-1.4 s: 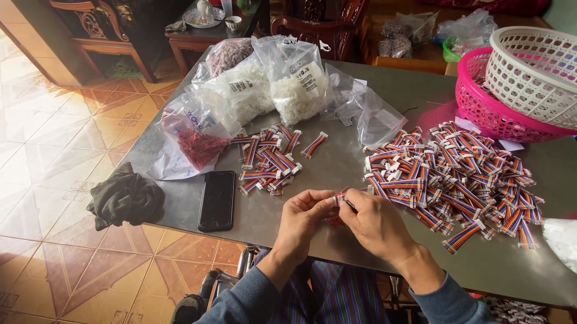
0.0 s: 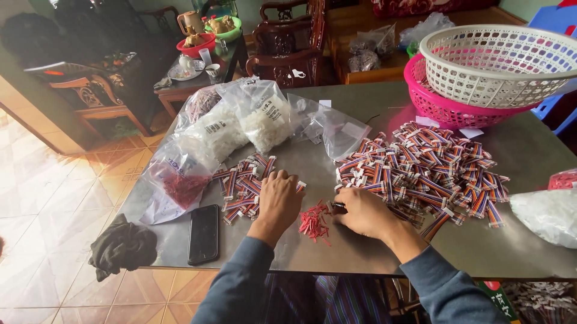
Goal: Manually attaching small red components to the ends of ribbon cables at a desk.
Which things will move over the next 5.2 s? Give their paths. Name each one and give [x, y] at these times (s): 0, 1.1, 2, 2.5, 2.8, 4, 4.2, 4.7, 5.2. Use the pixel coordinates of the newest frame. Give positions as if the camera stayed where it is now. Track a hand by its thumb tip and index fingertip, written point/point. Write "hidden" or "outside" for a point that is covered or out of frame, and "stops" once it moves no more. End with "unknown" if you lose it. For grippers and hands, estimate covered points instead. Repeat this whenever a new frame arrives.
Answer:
small black hand tool: [338, 207] [340, 201] [315, 221] [319, 220] [316, 221] [336, 205] [346, 195] [339, 192] [327, 207]
striped ribbon cable: [297, 188] [299, 199] [291, 219] [299, 218] [301, 217] hidden hidden hidden hidden
striped ribbon cable: hidden hidden hidden hidden hidden hidden [265, 194] [306, 193] [313, 197]
left hand: [302, 196]/[296, 187] [295, 218]/[294, 214] [299, 218]/[304, 214] [300, 218]/[304, 215] [303, 218]/[304, 216] [237, 194]/[244, 182] [245, 189]/[245, 185] [292, 209]/[293, 202] [296, 211]/[297, 204]
right hand: [336, 217]/[337, 211] [322, 209]/[316, 202] [299, 225]/[300, 220] [315, 219]/[325, 228] [316, 222]/[323, 230] [334, 211]/[333, 210] [333, 211]/[335, 206] [319, 201]/[317, 195] [305, 213]/[303, 209]

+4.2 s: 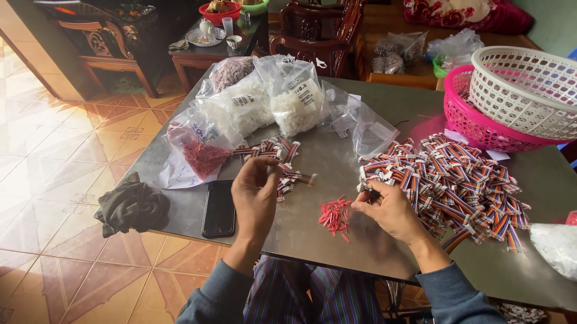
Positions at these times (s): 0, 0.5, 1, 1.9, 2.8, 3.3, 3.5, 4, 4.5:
small black hand tool: [371, 193] [374, 187] [363, 200] [348, 208] [350, 209] [348, 204] [349, 207] [397, 180] [361, 199]
striped ribbon cable: [296, 176] [332, 184] [339, 188] [332, 203] [329, 207] [328, 207] [328, 210] [377, 181] hidden
left hand: [277, 168]/[278, 163] [315, 197]/[315, 190] [320, 199]/[319, 192] [326, 202]/[326, 198] [321, 198]/[329, 197] [319, 197]/[325, 212] [319, 196]/[323, 211] [295, 186]/[296, 188] [280, 181]/[282, 179]
right hand: [355, 206]/[357, 201] [352, 193]/[349, 187] [339, 203]/[337, 198] [339, 206]/[345, 217] [343, 211]/[345, 206] [326, 205]/[332, 216] [318, 224]/[326, 225] [381, 187]/[385, 186] [359, 207]/[355, 200]

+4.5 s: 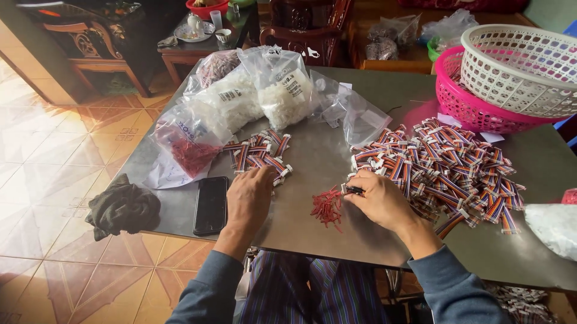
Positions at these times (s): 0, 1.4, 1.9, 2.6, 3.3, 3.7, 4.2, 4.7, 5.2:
small black hand tool: [353, 190] [345, 195] [331, 199] [331, 204] [386, 166] [352, 191] [346, 199] [355, 182] [362, 182]
striped ribbon cable: hidden [322, 189] [316, 198] [323, 199] [371, 171] hidden hidden hidden hidden
striped ribbon cable: hidden hidden hidden hidden hidden hidden [272, 168] [295, 162] [322, 170]
left hand: [271, 176]/[273, 174] [314, 192]/[314, 187] [318, 194]/[319, 191] [323, 198]/[323, 193] [282, 189]/[292, 165] [280, 186]/[285, 181] [271, 175]/[275, 161] [276, 164]/[276, 158] [305, 187]/[306, 180]
right hand: [351, 199]/[347, 192] [330, 194]/[324, 183] [318, 202]/[314, 194] [326, 202]/[335, 212] [374, 175]/[380, 163] [350, 198]/[346, 192] [340, 205]/[337, 205] [352, 190]/[348, 183] [344, 183]/[336, 184]

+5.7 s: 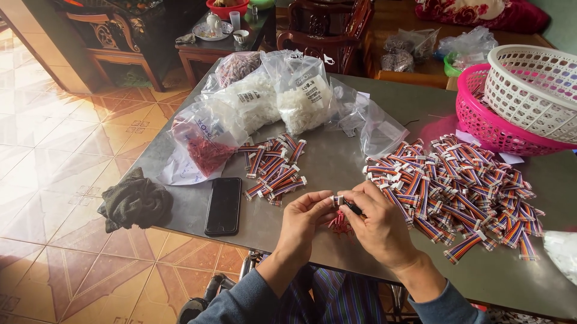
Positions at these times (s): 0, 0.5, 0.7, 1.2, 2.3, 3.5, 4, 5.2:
small black hand tool: [352, 206] [357, 203] [353, 210] [348, 211] [362, 205] [382, 187] [359, 200] [347, 208]
striped ribbon cable: [336, 200] [340, 202] [341, 205] [341, 206] [358, 175] stops
striped ribbon cable: hidden hidden hidden hidden hidden [335, 174] [339, 197] [339, 203]
left hand: [332, 200]/[332, 194] [334, 202]/[334, 197] [335, 202]/[335, 197] [342, 206]/[342, 202] [296, 187]/[300, 177] [321, 192]/[324, 186] [330, 199]/[333, 189] [336, 203]/[338, 201]
right hand: [342, 205]/[339, 197] [349, 204]/[351, 212] [347, 208]/[357, 223] [346, 210]/[354, 223] [358, 211]/[355, 207] [364, 191]/[360, 190] [347, 197]/[344, 188] [345, 206]/[354, 217]

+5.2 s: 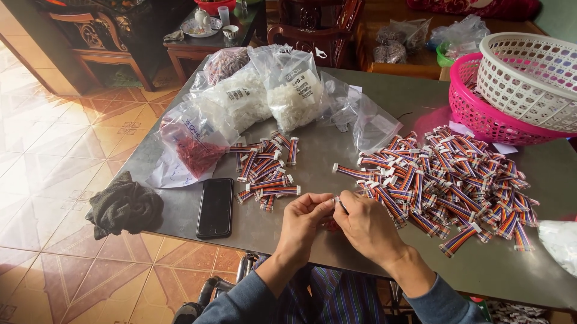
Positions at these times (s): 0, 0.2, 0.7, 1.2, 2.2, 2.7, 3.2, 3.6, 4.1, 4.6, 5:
small black hand tool: [343, 206] [341, 207] [377, 189] [356, 200] [366, 188] [370, 188] [354, 197] [342, 207] [345, 206] [354, 193] [380, 178]
striped ribbon cable: [334, 202] [333, 201] [364, 187] hidden hidden hidden hidden hidden hidden hidden hidden
striped ribbon cable: [279, 191] [279, 191] hidden hidden [327, 173] [338, 178] [335, 195] [328, 202] [333, 203] [344, 199] [370, 188]
left hand: [332, 202]/[333, 200] [331, 202]/[332, 200] [318, 199]/[320, 183] [289, 179]/[297, 171] [315, 193]/[314, 184] [319, 194]/[319, 187] [327, 197]/[327, 190] [328, 198]/[329, 195] [332, 200]/[332, 196] [335, 200]/[335, 196] [289, 187]/[293, 173]
right hand: [341, 205]/[350, 216] [339, 207]/[348, 218] [372, 197]/[367, 192] [352, 206]/[350, 199] [362, 196]/[358, 186] [347, 197]/[344, 190] [339, 195]/[338, 188] [328, 205]/[326, 199] [338, 205]/[347, 215] [342, 211]/[345, 194] [375, 185]/[377, 175]

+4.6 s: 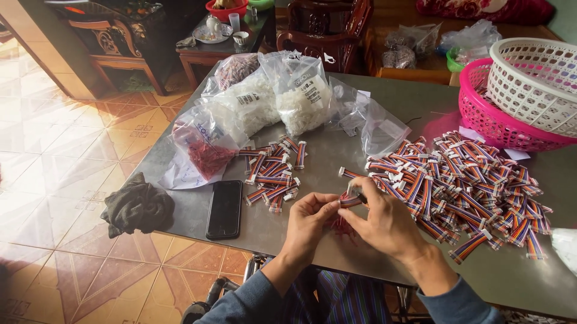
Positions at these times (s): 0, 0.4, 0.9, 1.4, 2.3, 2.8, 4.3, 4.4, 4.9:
small black hand tool: [360, 195] [387, 182] [356, 198] [357, 195] [375, 193] [363, 199] [354, 207] stops
striped ribbon cable: [350, 202] [376, 191] hidden hidden hidden hidden hidden hidden hidden
striped ribbon cable: hidden hidden hidden hidden [346, 192] [344, 197] [342, 205] stops
left hand: [341, 203]/[341, 198] [295, 189]/[299, 175] [298, 193]/[298, 185] [301, 173]/[311, 158] [339, 201]/[335, 186] [337, 199]/[336, 192] [339, 203]/[341, 199] stops
right hand: [348, 214]/[351, 196] [382, 189]/[384, 178] [353, 203]/[351, 198] [361, 198]/[353, 194] [359, 196]/[353, 188] [350, 197]/[349, 188] [355, 209]/[366, 221] [354, 211]/[365, 220] [349, 208]/[360, 220]

